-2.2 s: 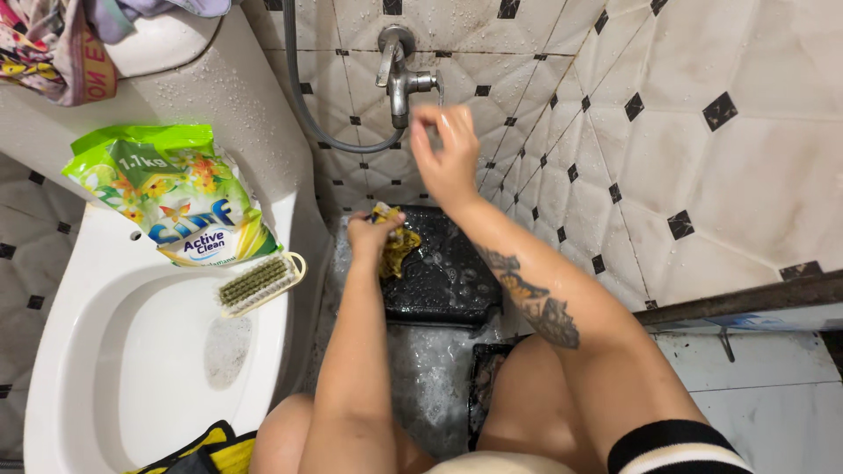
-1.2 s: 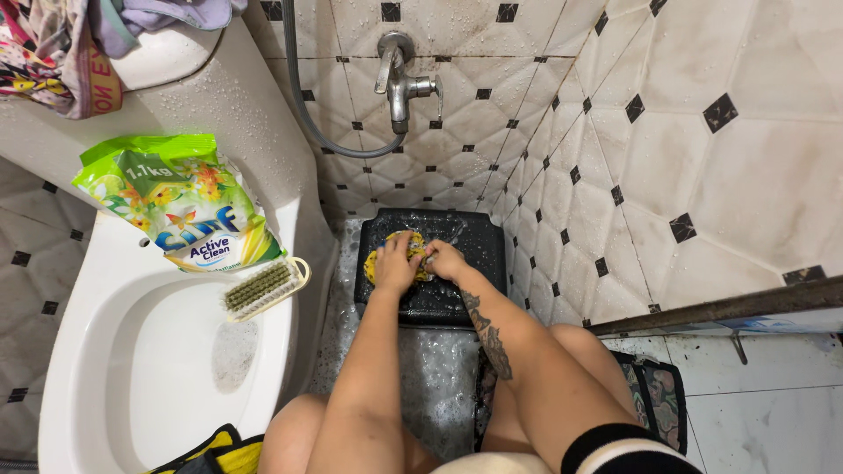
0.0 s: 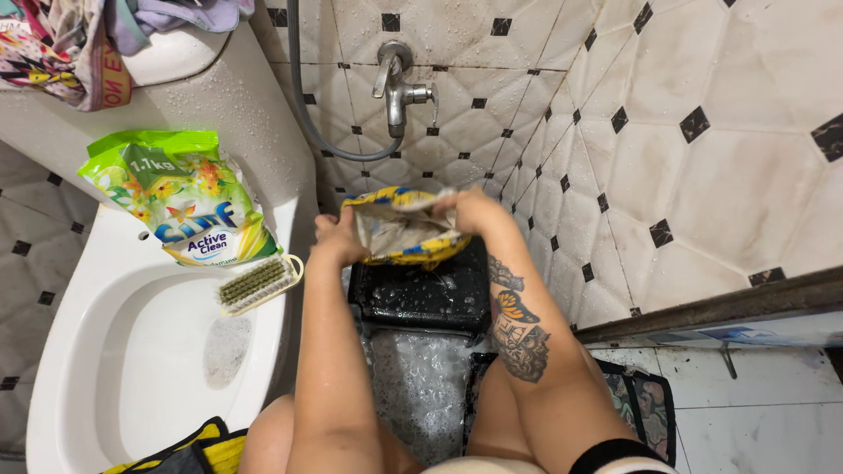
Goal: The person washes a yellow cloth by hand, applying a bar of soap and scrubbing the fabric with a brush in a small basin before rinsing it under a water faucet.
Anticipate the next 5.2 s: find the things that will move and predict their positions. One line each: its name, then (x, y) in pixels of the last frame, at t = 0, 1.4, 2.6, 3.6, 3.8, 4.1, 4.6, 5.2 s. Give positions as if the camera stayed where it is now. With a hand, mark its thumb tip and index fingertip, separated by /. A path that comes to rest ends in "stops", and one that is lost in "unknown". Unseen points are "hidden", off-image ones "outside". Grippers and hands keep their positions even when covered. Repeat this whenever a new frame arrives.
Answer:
yellow patterned cloth: (406, 229) (407, 246) (425, 261) (393, 237) (404, 242) (395, 237) (393, 219) (407, 220)
chrome faucet lever: (383, 75) (383, 75) (408, 59) stops
left hand: (359, 249)/(345, 204) (379, 250)/(382, 235) (434, 70)/(422, 87) (367, 215)/(358, 192) (396, 226)/(403, 228) (378, 210)/(360, 191) (322, 200)/(326, 174) (351, 209)/(350, 173)
right hand: (465, 218)/(442, 210) (418, 233)/(418, 214) (389, 223)/(392, 218) (404, 213)/(400, 204) (409, 206)/(406, 206) (415, 226)/(407, 217) (455, 168)/(440, 174) (461, 179)/(444, 164)

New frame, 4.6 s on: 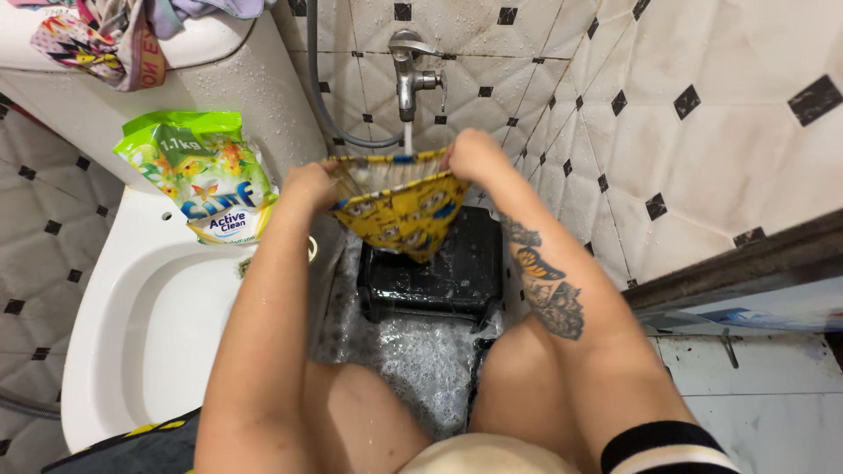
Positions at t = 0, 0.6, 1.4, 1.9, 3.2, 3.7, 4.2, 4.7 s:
yellow patterned cloth: (398, 205) (411, 207) (411, 266) (420, 273) (422, 256) (409, 258) (419, 274) (421, 272)
left hand: (332, 187)/(336, 163) (359, 196)/(358, 162) (402, 211)/(396, 198) (393, 230)/(393, 218) (402, 230)/(392, 213) (387, 205)/(380, 197) (395, 229)/(394, 223) (390, 225)/(380, 216)
right hand: (456, 158)/(443, 163) (462, 168)/(447, 154) (405, 246)/(411, 239) (435, 232)/(435, 230) (436, 205)/(420, 198) (415, 215)/(411, 212) (412, 234)/(410, 235) (413, 229)/(405, 220)

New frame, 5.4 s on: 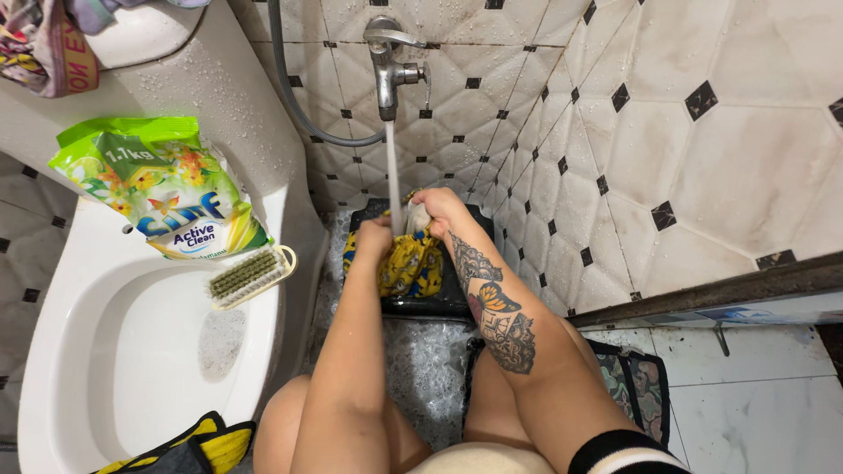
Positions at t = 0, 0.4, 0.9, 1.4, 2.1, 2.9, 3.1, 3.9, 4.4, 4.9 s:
yellow patterned cloth: (407, 259) (397, 242) (408, 252) (396, 245) (412, 255) (405, 257) (405, 254) (398, 255) (413, 258) (413, 257)
left hand: (384, 228)/(388, 217) (358, 188)/(362, 175) (390, 225)/(397, 213) (348, 186)/(346, 183) (367, 216)/(362, 219) (372, 182)/(362, 164) (374, 213)/(364, 188) (357, 217)/(354, 201) (389, 235)/(399, 214) (391, 228)/(401, 223)
right hand: (414, 198)/(411, 200) (410, 208)/(414, 182) (419, 184)/(416, 186) (402, 211)/(397, 195) (436, 217)/(440, 225) (406, 224)/(402, 217) (408, 211)/(405, 206) (409, 214)/(401, 212) (427, 194)/(431, 199) (427, 192)/(437, 194)

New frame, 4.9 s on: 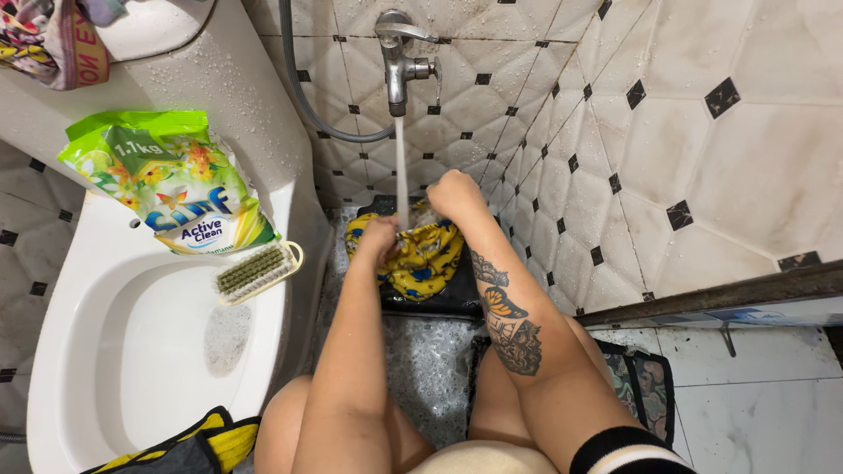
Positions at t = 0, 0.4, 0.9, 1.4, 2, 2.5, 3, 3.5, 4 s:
yellow patterned cloth: (418, 254) (395, 235) (413, 248) (400, 241) (405, 265) (414, 267) (389, 257) (397, 194) (453, 185)
chrome faucet lever: (407, 29) (407, 29) (407, 29) (407, 29) (407, 29) (407, 29) (381, 37) (382, 44) (382, 44)
left hand: (395, 225)/(406, 220) (352, 183)/(354, 158) (405, 228)/(412, 216) (360, 206)/(348, 181) (398, 236)/(388, 211) (412, 96)/(401, 53) (400, 72)/(391, 59) (426, 192)/(382, 162) (385, 165)/(391, 156)
right hand: (433, 189)/(443, 192) (417, 220)/(415, 180) (428, 187)/(428, 188) (425, 206)/(421, 179) (393, 257)/(396, 216) (395, 256)/(400, 211) (394, 239)/(405, 208) (383, 159)/(384, 146) (545, 147)/(556, 140)

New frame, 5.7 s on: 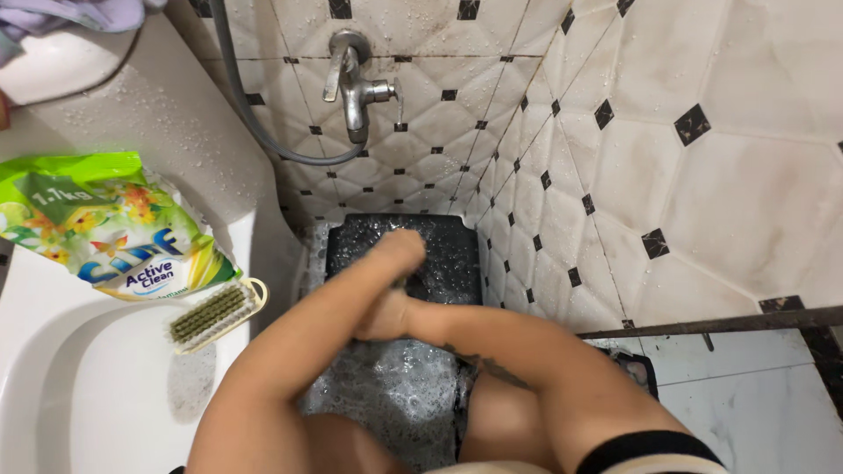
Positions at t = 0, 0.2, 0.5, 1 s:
yellow patterned cloth: (399, 283) (394, 274) (386, 261) (377, 257)
left hand: (423, 248)/(419, 253) (409, 251)/(409, 253) (384, 220)/(385, 230) (372, 208)/(363, 206)
right hand: (349, 316)/(356, 308) (363, 278)/(354, 288) (371, 301)/(375, 301) (406, 194)/(414, 183)

